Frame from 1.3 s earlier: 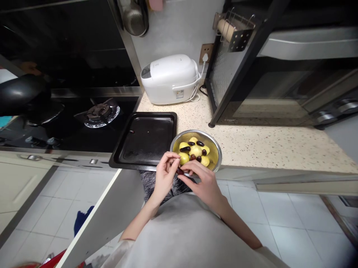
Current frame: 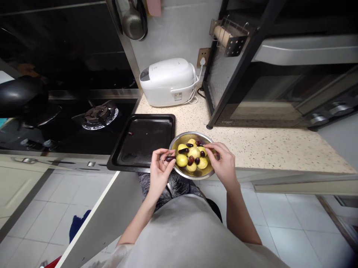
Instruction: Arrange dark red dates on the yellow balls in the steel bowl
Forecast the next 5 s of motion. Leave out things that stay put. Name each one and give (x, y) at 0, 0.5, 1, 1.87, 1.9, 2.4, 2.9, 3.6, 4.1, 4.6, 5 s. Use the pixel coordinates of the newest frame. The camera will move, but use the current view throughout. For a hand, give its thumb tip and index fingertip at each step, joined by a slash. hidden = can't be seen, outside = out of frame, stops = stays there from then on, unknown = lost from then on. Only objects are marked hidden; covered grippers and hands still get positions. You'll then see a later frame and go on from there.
dark red date: (170, 159) (178, 157) (176, 158) (176, 159) (176, 159) (176, 160) (175, 160) (182, 161) (188, 155) stops
left hand: (176, 160)/(167, 153) (181, 160)/(180, 154) (180, 161)/(181, 157) (180, 161)/(181, 158) (179, 161)/(181, 158) (179, 161)/(181, 159) (180, 161)/(181, 159) (185, 165)/(183, 158) (188, 166)/(185, 159) (182, 163)/(184, 161) (165, 153)/(166, 152)
right hand: (208, 149)/(204, 149) (209, 143)/(204, 143) (200, 141)/(195, 142) (204, 140)/(199, 142) (204, 140)/(199, 142) (205, 143)/(198, 144) (194, 152)/(186, 153) (191, 163)/(185, 162) (199, 158)/(193, 154) (206, 149)/(201, 147) (206, 149)/(202, 147)

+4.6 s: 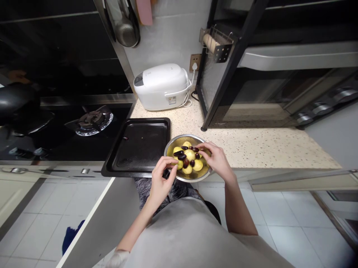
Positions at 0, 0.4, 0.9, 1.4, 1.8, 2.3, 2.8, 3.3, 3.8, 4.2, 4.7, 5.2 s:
left hand: (177, 166)/(179, 164) (159, 157)/(161, 155) (135, 145)/(136, 139) (123, 142)/(128, 138) (131, 140)/(133, 138) (178, 146)/(181, 145) (180, 146)/(188, 147) (182, 165)/(183, 148) (198, 171)/(202, 145) (199, 167)/(200, 156) stops
right hand: (201, 152)/(196, 149) (200, 151)/(196, 149) (201, 151)/(197, 148) (199, 151)/(195, 149) (201, 150)/(196, 149) (204, 150)/(200, 150) (205, 150)/(200, 151) (205, 158)/(201, 158) (205, 160)/(201, 161) stops

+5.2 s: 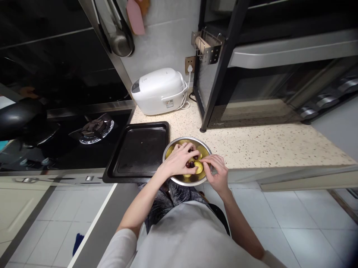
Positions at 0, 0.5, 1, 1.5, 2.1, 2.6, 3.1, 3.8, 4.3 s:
long dark date: (177, 157) (177, 157) (177, 157) (177, 157) (177, 157) (177, 157) hidden hidden (172, 148)
dark red date: (188, 165) (188, 168) (187, 172) (187, 177) (187, 177) (187, 177) (187, 177) (186, 176) (182, 160)
dark red date: (192, 165) (190, 162) (188, 156) hidden hidden hidden hidden hidden hidden
handful of dark red dates: hidden (191, 161) (187, 156) (174, 145) (138, 156) (137, 160) (135, 164) stops
left hand: (197, 168)/(199, 157) (198, 166)/(200, 158) (198, 159)/(194, 157) (187, 139)/(179, 147) (144, 152)/(142, 156) (147, 159)/(147, 155) (181, 161)/(186, 148) (184, 162)/(188, 151) (173, 150)/(174, 144)
right hand: (205, 162)/(200, 164) (200, 163)/(195, 162) (198, 161)/(191, 158) (184, 158)/(185, 143) (179, 158)/(180, 152) (184, 159)/(180, 157) (184, 159)/(180, 158) (187, 173)/(182, 175) (185, 161)/(182, 159)

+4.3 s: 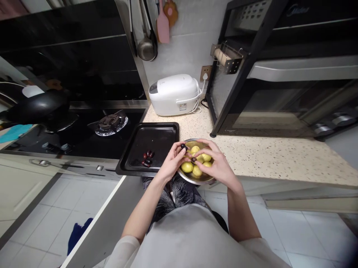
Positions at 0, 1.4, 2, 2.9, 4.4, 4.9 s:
steel bowl: (197, 162) (198, 156) (166, 131) (159, 129) (198, 160) (196, 160)
yellow ball: (187, 167) (186, 161) hidden hidden hidden (164, 149)
yellow ball: (197, 170) (196, 165) (187, 150) (173, 129) stops
yellow ball: (207, 167) (206, 161) hidden hidden hidden (171, 143)
yellow ball: (206, 157) (205, 151) hidden hidden (168, 156) (168, 156)
yellow ball: (195, 150) (195, 145) hidden hidden (159, 133) (159, 133)
yellow ball: hidden (186, 150) hidden hidden (162, 139) (162, 139)
yellow ball: (199, 159) (196, 153) hidden hidden (172, 145) (193, 154)
left hand: (186, 149)/(186, 144) (146, 152)/(143, 142) (164, 126)/(160, 123) (152, 132)/(153, 131) (176, 148)/(169, 141) (197, 160)/(196, 151)
right hand: (196, 161)/(194, 159) (212, 155)/(213, 160) (172, 132)/(171, 119) (164, 138)/(153, 129) (211, 157)/(209, 153) (206, 157)/(204, 150)

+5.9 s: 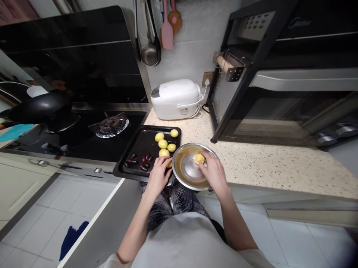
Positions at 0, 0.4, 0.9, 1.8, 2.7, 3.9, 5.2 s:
yellow ball: (164, 153) (164, 153) (164, 153) (164, 153) (165, 153) (191, 158) (190, 157)
yellow ball: (172, 147) (172, 147) (172, 147) (172, 147) (172, 147) (172, 147) (187, 161)
yellow ball: (169, 163) (167, 165) (184, 174) (204, 168) stops
left hand: (171, 168)/(175, 159) (168, 169)/(168, 161) (180, 180)/(187, 170) (183, 176)/(186, 169) (168, 159)/(165, 149) (190, 162)/(195, 156) (189, 165)/(194, 157)
right hand: (201, 160)/(199, 154) (199, 161)/(196, 156) (181, 179)/(179, 166) (205, 169)/(203, 164) (205, 170)/(201, 165) (206, 168)/(201, 163) (208, 169)/(201, 164)

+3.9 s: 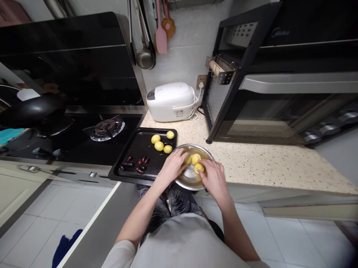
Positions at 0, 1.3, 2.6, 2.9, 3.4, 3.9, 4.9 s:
yellow ball: (168, 149) (183, 162) (189, 175) (186, 172) (184, 169) (189, 177) (193, 178)
yellow ball: (159, 146) (159, 146) (159, 146) (159, 146) (159, 146) (159, 151) (181, 164)
left hand: (186, 163)/(191, 157) (185, 166)/(190, 158) (188, 177)/(193, 175) (175, 159)/(180, 158) (159, 153)/(164, 144) (160, 153)/(160, 146) (180, 171)/(183, 162)
right hand: (202, 169)/(197, 164) (203, 169)/(197, 165) (201, 165)/(197, 163) (199, 167)/(195, 165) (187, 177)/(177, 172) (192, 174)/(187, 178) (193, 179)/(189, 181)

